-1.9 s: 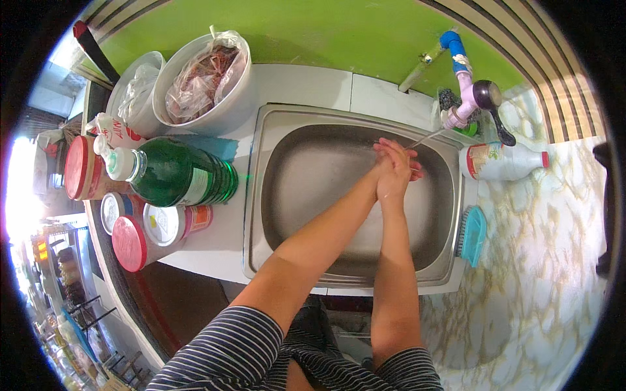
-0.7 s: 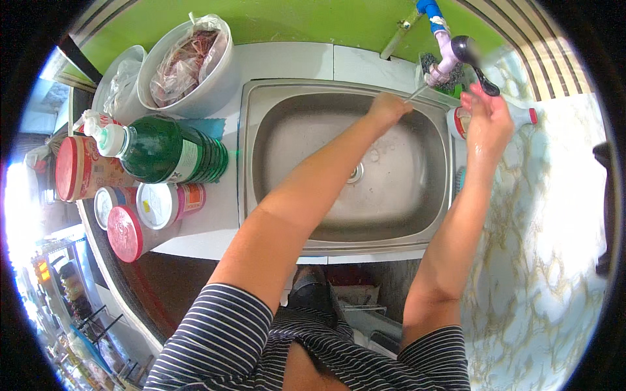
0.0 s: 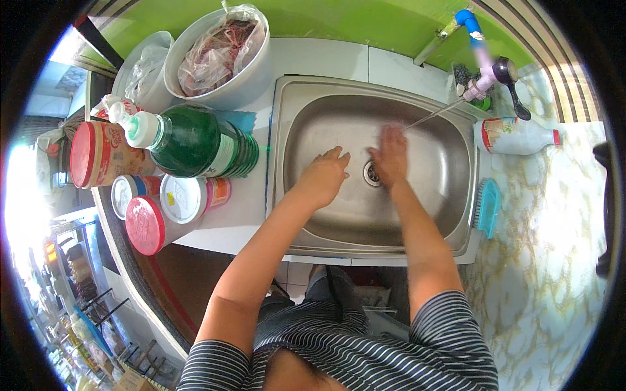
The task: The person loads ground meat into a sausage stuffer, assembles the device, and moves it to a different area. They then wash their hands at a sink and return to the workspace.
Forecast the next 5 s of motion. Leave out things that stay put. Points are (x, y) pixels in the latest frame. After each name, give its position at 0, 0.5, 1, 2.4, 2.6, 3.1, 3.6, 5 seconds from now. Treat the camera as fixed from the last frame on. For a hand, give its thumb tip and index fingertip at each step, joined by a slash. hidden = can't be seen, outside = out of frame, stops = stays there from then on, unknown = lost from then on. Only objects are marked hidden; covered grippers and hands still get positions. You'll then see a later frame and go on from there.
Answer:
left hand: (343, 178)/(345, 156) (311, 195)/(313, 178) (307, 194)/(310, 188) (423, 217)/(422, 201) (441, 227)/(449, 206) (347, 232)/(348, 218) outside (262, 354)/(266, 348)
right hand: (371, 148)/(389, 126) (371, 208)/(357, 185) (478, 112)/(476, 105) (371, 160)/(361, 161) (376, 155)/(377, 153) (364, 152)/(373, 147) (303, 288)/(295, 278) (282, 345)/(288, 343)

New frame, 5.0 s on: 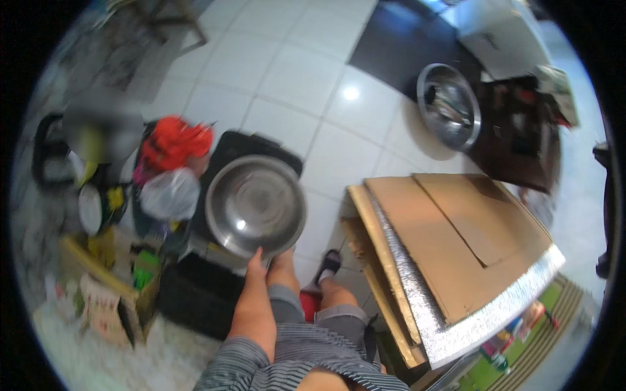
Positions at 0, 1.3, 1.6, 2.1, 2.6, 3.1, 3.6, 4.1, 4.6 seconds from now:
empty stainless steel bowl: (255, 206) (341, 19) outside (515, 9) hidden hidden hidden hidden (566, 60)
left hand: (259, 245)/(263, 245) (279, 33)/(268, 28) outside unknown
right hand: (379, 349)/(375, 349) (455, 88)/(450, 89) (463, 53)/(452, 58) (489, 40)/(487, 40) (532, 30)/(531, 30) (566, 59)/(567, 62) (572, 88)/(572, 90) (566, 73)/(565, 73) (567, 72)/(566, 71)

